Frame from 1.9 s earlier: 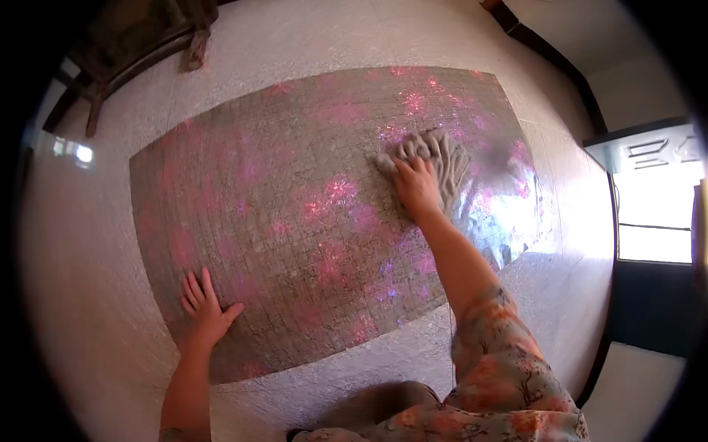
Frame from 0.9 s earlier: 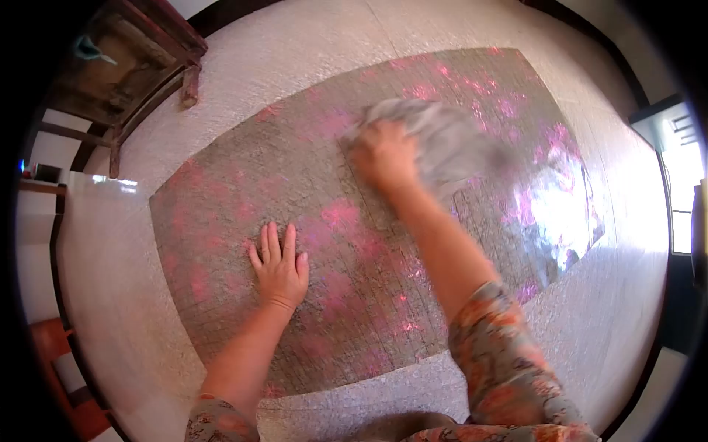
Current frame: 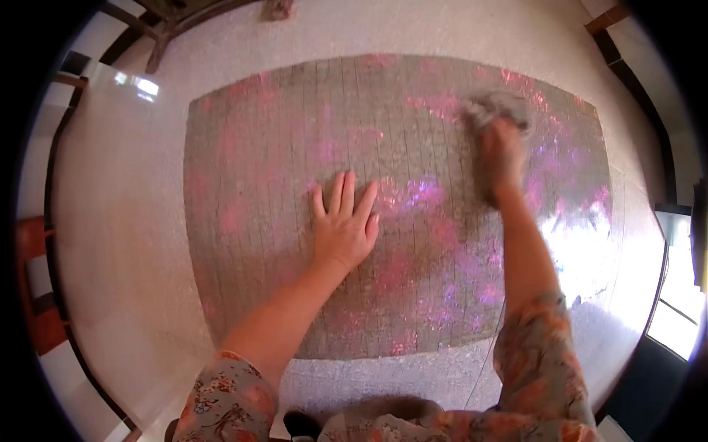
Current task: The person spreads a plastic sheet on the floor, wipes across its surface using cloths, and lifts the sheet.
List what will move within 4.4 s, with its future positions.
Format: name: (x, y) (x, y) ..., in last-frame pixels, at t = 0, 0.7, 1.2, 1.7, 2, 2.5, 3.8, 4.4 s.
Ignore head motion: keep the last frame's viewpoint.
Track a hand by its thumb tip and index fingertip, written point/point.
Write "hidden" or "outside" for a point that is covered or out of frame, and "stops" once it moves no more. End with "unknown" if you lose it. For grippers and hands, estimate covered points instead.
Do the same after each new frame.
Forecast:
grey cloth: (496, 130) (519, 171) (512, 178) (510, 179) (507, 181) (438, 224) (288, 293) (271, 304)
right hand: (474, 131)/(482, 121) (496, 171)/(497, 154) (488, 180)/(486, 160) (488, 170)/(485, 152) (479, 187)/(477, 167) (420, 254)/(414, 238) (273, 325)/(254, 308) (308, 288)/(300, 270)

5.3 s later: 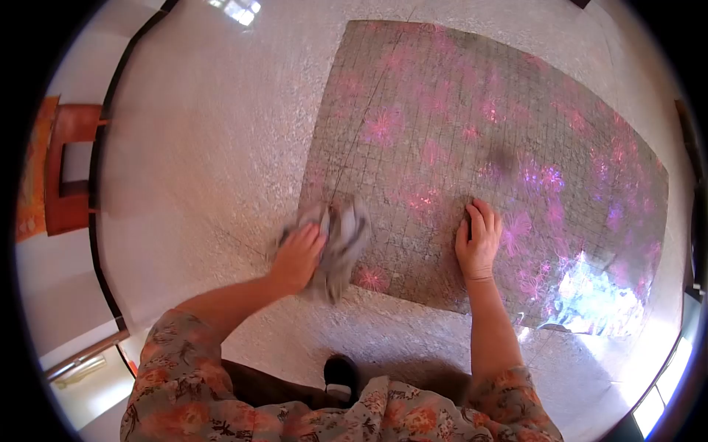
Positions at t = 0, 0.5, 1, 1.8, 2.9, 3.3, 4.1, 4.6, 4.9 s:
grey cloth: (330, 243) (347, 127) (367, 168) (317, 198) (437, 233) (437, 232) (433, 225) (442, 176) (533, 121)
left hand: (320, 247)/(327, 222) (344, 132)/(340, 109) (366, 159)/(366, 138) (303, 196)/(300, 172) (428, 232)/(430, 207) (428, 231)/(432, 206) (446, 224)/(446, 200) (356, 152)/(345, 130) (357, 152)/(346, 128)
right hand: (468, 222)/(472, 205) (466, 221)/(471, 204) (464, 221)/(472, 205) (465, 221)/(470, 205) (411, 264)/(428, 235) (411, 266)/(431, 232) (441, 242)/(457, 216) (415, 187)/(422, 159) (517, 107)/(529, 94)

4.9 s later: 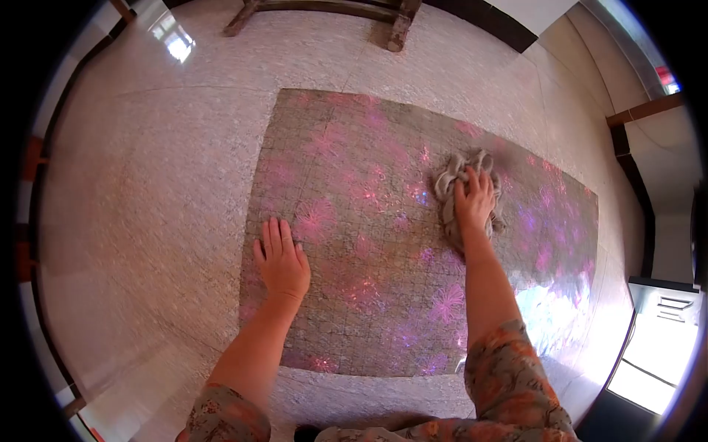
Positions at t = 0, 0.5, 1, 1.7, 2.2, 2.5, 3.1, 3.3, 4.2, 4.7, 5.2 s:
grey cloth: (467, 193) (342, 134) (498, 164) (499, 205) (401, 288) (425, 247) (522, 297) (522, 297) (518, 295) (530, 299) (542, 293)
left hand: (296, 245)/(283, 220) (295, 244)/(284, 219) (296, 244)/(284, 219) (297, 241)/(287, 217) (294, 242)/(284, 217) (296, 241)/(284, 217) (295, 241)/(282, 217) (297, 264)/(281, 239) (413, 328)/(419, 301) (500, 280)/(507, 258) (500, 279)/(509, 257)
right hand: (452, 181)/(464, 166) (325, 133)/(328, 112) (490, 150)/(495, 140) (500, 207)/(512, 197) (391, 303)/(399, 279) (418, 250)/(427, 228) (523, 292)/(534, 284) (523, 293)/(534, 284) (519, 293)/(532, 285) (521, 298)/(534, 289) (538, 294)/(547, 281)

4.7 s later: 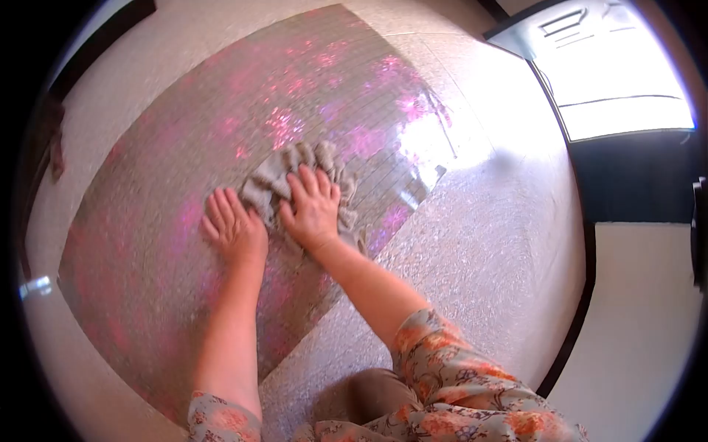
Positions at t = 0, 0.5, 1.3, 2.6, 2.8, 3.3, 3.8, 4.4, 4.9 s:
grey cloth: (301, 190) (322, 163) (433, 134) (409, 97) (340, 30) (365, 55) (329, 30) (342, 19) (333, 21)
left hand: (251, 211)/(229, 190) (247, 212)/(228, 188) (277, 98)/(266, 78) stops
right hand: (286, 203)/(294, 175) (314, 171)/(315, 145) (434, 132)/(443, 122) (399, 91)/(417, 84) (331, 30)/(341, 20) (353, 57)/(352, 44) (326, 25)/(320, 16) (341, 13)/(337, 10) (330, 20)/(324, 14)

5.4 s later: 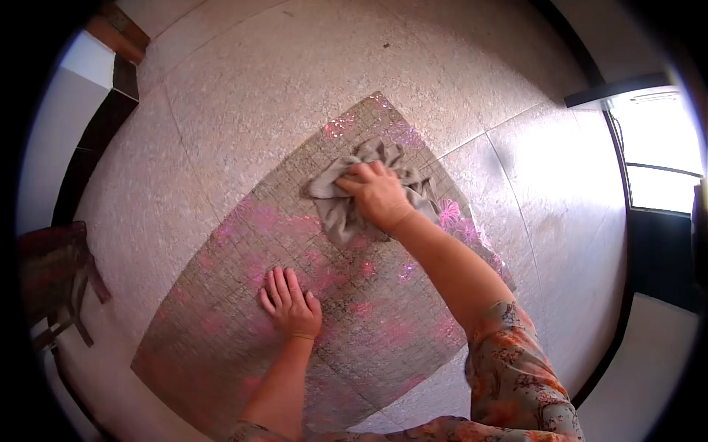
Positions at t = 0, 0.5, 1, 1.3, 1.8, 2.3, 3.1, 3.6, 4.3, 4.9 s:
grey cloth: (365, 190) (418, 186) (419, 182) (420, 185) (424, 185) (453, 257) (420, 269) (409, 276) (421, 272) (468, 277)
translucent plastic sheet with pink flowers: (326, 282) (326, 282) (326, 282) (326, 282) (337, 265) (339, 296) (339, 294) (341, 294) (348, 293) (346, 280)
left hand: (308, 291)/(289, 269) (309, 295)/(288, 271) (307, 286)/(291, 262) (312, 155)/(291, 130) (325, 156)/(319, 147) (352, 244)/(358, 231) (349, 246)/(360, 234) (347, 245)/(358, 232) (346, 244)/(359, 232) (336, 202)/(345, 191)
right hand: (364, 180)/(348, 167) (418, 186)/(409, 164) (420, 184)/(416, 163) (421, 185)/(418, 164) (426, 185)/(427, 165) (469, 248)/(476, 230) (395, 273)/(388, 255) (380, 279)/(373, 262) (402, 273)/(394, 259) (459, 271)/(463, 259)

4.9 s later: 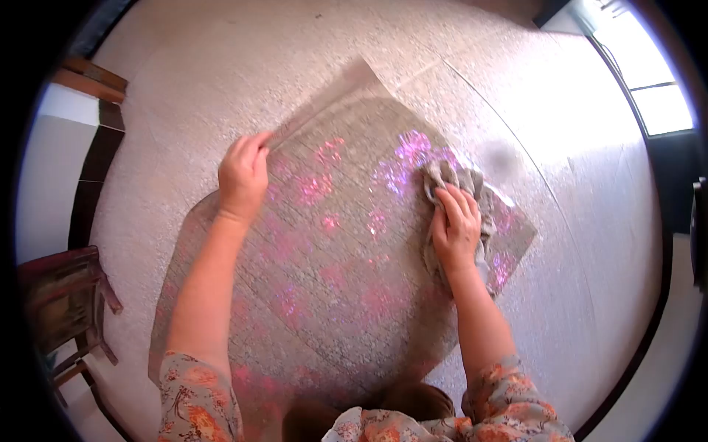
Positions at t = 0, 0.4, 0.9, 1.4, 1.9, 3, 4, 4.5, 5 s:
grey cloth: (458, 215) (453, 210) (418, 166) (323, 83) (334, 90) (313, 45) (406, 136) (408, 137) (461, 173)
translucent plastic sheet with pink flowers: (332, 254) (317, 236) (299, 218) (293, 208) (290, 203) (292, 221) (334, 222) (344, 221) (354, 225)
left hand: (266, 152)/(272, 138) (260, 120)/(258, 110) (260, 124)/(255, 102) (260, 126)/(258, 104) (261, 126)/(258, 103) (267, 125)/(268, 117) (265, 126)/(267, 113) stops
right hand: (444, 210)/(443, 192) (442, 212)/(441, 192) (399, 172)/(395, 148) (304, 92)/(297, 79) (314, 93)/(304, 78) (300, 40)/(289, 29) (418, 160)/(413, 145) (413, 141)/(421, 140) (467, 166)/(472, 176)

